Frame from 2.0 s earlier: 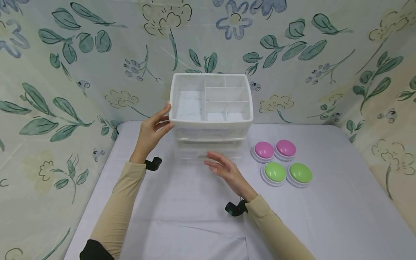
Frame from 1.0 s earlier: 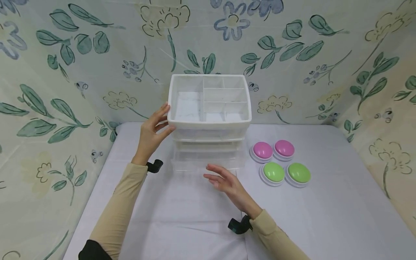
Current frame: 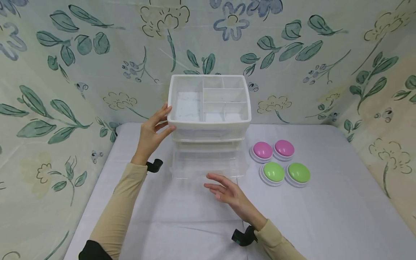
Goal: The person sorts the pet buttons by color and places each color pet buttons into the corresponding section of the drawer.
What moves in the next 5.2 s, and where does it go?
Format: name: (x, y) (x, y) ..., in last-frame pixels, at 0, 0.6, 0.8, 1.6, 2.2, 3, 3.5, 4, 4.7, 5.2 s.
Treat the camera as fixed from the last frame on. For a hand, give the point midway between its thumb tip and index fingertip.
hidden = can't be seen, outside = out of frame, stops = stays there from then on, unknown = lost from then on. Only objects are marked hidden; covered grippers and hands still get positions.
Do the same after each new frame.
right hand: (214, 186) (213, 190) (212, 191) (212, 193) (236, 178) (280, 166) (285, 169) (284, 170) (278, 172) (277, 172)

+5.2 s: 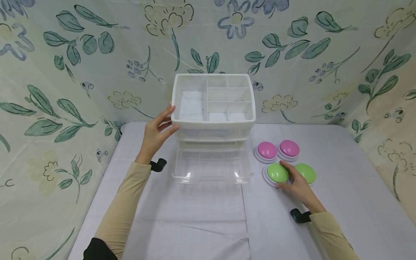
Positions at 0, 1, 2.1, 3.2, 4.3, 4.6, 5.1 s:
green pet button: (277, 174) (279, 166) (247, 158) (200, 160) (192, 160) stops
right hand: (282, 173) (285, 164) (253, 156) (203, 158) (195, 159) stops

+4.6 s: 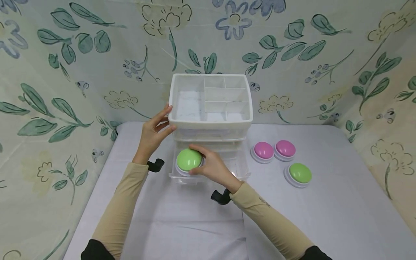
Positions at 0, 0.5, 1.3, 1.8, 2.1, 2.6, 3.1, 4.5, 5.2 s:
green pet button: (299, 174) (299, 174) (299, 174) (299, 174) (299, 174) (299, 174) (299, 174) (299, 174) (297, 162)
right hand: (192, 160) (191, 160) (202, 158) (233, 151) (255, 151) (288, 159) (303, 164) (305, 170) (304, 159)

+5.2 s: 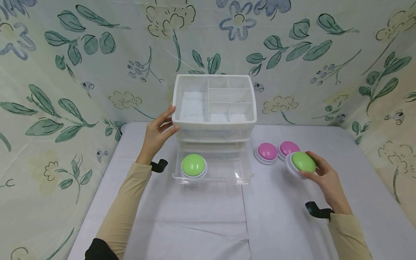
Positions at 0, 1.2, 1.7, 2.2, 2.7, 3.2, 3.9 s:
green pet button: (302, 164) (265, 152) (241, 155) (231, 155) (228, 160) (226, 161) (223, 162)
right hand: (309, 161) (270, 150) (246, 153) (234, 153) (231, 158) (230, 160) (232, 158)

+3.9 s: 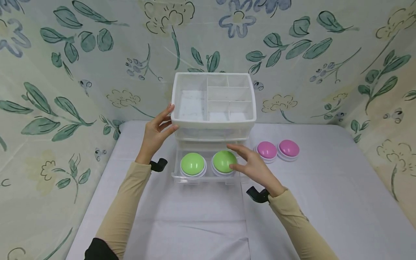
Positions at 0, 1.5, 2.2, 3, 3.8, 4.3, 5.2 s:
clear plastic drawer: (211, 165) (211, 165) (211, 165) (208, 161) (209, 160) (208, 160) (210, 154)
right hand: (232, 156) (220, 193) (217, 193) (213, 185) (212, 184) (212, 184) (213, 170)

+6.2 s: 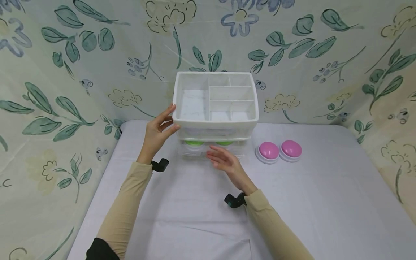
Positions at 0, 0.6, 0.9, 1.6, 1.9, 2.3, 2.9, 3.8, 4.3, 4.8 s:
clear plastic drawer: hidden (212, 155) (212, 155) (212, 155) (212, 155) (212, 155) (212, 156) (212, 160) (212, 164) (212, 167)
right hand: (215, 155) (216, 151) (215, 150) (222, 159) (221, 162) (217, 162) (217, 162) (217, 173) (217, 180) (217, 186)

